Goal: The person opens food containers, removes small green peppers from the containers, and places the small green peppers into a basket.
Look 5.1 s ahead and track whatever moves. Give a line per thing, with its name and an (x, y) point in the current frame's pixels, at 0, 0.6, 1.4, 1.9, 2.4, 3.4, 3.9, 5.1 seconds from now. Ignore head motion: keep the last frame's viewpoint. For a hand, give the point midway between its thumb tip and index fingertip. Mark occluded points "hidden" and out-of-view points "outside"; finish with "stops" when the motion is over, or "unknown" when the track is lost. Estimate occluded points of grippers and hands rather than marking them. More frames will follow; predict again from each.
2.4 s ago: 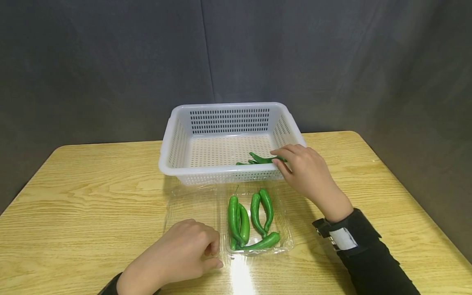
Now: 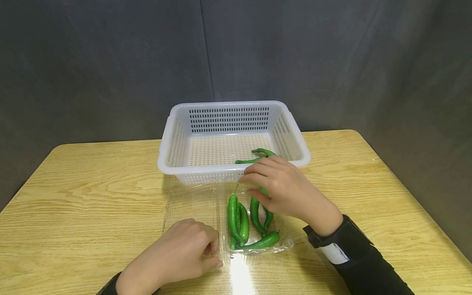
right hand: (245, 185) (240, 197) (238, 206) (238, 209) (236, 210) (236, 210) (237, 210) (239, 193)

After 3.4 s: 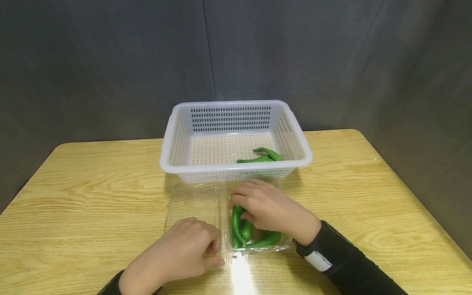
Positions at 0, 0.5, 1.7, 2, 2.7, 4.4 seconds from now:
small green pepper: (236, 219) (236, 219) (234, 208) (231, 194) (237, 177) (265, 154)
right hand: (237, 209) (238, 209) (241, 192) (240, 184) (245, 172) (271, 153)

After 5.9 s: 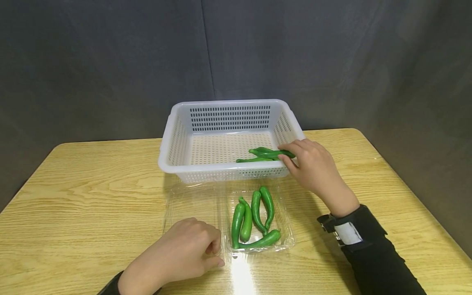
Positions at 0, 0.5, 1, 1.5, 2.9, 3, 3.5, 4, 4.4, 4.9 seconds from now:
small green pepper: (273, 154) (274, 156) (276, 157) (286, 158) stops
right hand: (278, 152) (278, 153) (280, 153) (280, 152) (261, 166) (260, 167) (253, 183) (250, 190) (252, 192) (252, 196)

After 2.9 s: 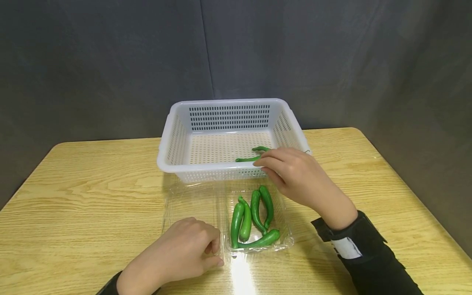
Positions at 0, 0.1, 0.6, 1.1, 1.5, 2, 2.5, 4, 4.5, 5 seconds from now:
right hand: (261, 166) (260, 167) (252, 183) (249, 189) (251, 192) (251, 195) (253, 195) (257, 195) (256, 199) (257, 202)

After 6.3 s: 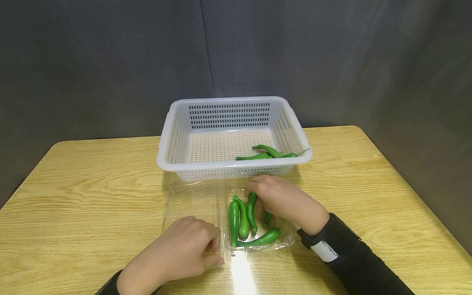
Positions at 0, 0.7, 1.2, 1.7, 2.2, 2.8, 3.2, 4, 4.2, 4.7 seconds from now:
small green pepper: (250, 210) (244, 210) (243, 209) (236, 206) (234, 199) (235, 191) (237, 185) (244, 172) (245, 171) (251, 165)
right hand: (257, 194) (251, 197) (248, 197) (244, 196) (245, 193) (246, 187) (247, 181) (253, 169) (254, 168) (259, 162)

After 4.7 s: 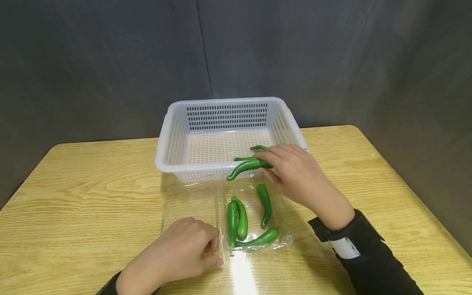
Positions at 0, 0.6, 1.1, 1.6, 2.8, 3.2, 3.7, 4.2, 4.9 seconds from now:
small green pepper: (249, 165) (255, 160) (259, 157) (265, 155) (274, 152) (276, 152) (283, 154) (283, 154) hidden
right hand: (257, 162) (261, 159) (265, 157) (269, 155) (274, 152) (274, 152) (273, 153) (272, 152) (266, 155)

